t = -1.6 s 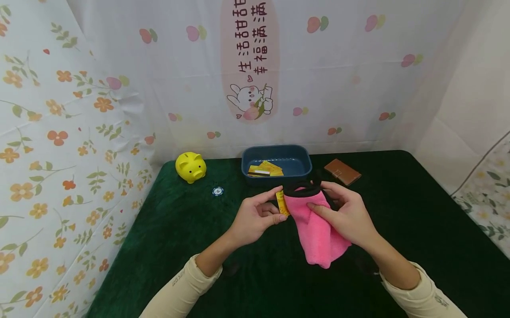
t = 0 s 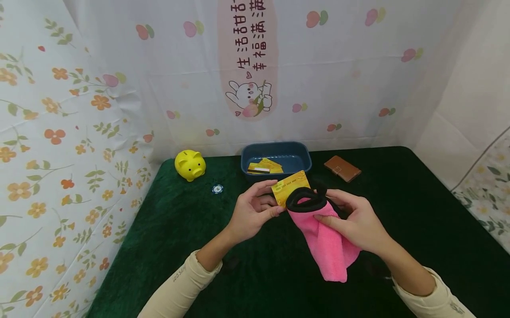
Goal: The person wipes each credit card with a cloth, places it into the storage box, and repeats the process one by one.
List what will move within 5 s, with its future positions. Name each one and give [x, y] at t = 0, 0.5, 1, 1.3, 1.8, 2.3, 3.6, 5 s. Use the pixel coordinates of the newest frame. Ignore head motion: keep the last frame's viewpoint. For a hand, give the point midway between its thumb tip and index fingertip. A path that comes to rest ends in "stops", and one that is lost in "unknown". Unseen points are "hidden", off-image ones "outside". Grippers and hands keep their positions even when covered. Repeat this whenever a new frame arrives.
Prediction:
yellow credit card: [290, 186] [286, 187] [284, 183] [289, 186] [290, 186] [298, 188] [291, 192] [283, 195]
pink cloth with black trim: [325, 234] [336, 223] [341, 218] [342, 220] [341, 221] [337, 223] [332, 220] [317, 224]
left hand: [283, 196] [277, 192] [271, 188] [277, 188] [277, 191] [286, 196] [282, 196] [286, 197]
right hand: [322, 204] [337, 195] [345, 189] [343, 190] [341, 191] [337, 193] [333, 191] [315, 194]

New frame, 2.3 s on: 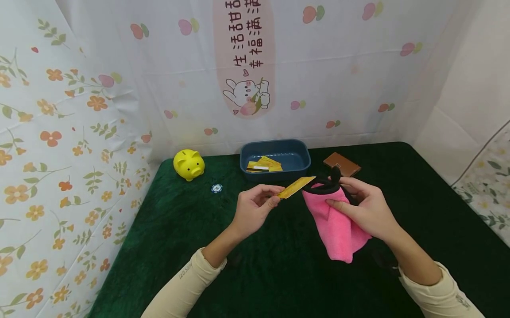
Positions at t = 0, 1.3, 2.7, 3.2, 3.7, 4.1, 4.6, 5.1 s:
yellow credit card: [296, 186] [289, 190] [281, 193] [289, 183] [284, 187] [283, 189] [272, 175] [263, 161]
pink cloth with black trim: [335, 221] [331, 217] [315, 222] [317, 228] [325, 227] [329, 219] [336, 210] [344, 208]
left hand: [284, 195] [280, 195] [284, 195] [278, 188] [272, 186] [271, 187] [260, 173] [253, 157]
right hand: [336, 191] [332, 189] [313, 192] [312, 200] [321, 200] [325, 194] [334, 185] [344, 183]

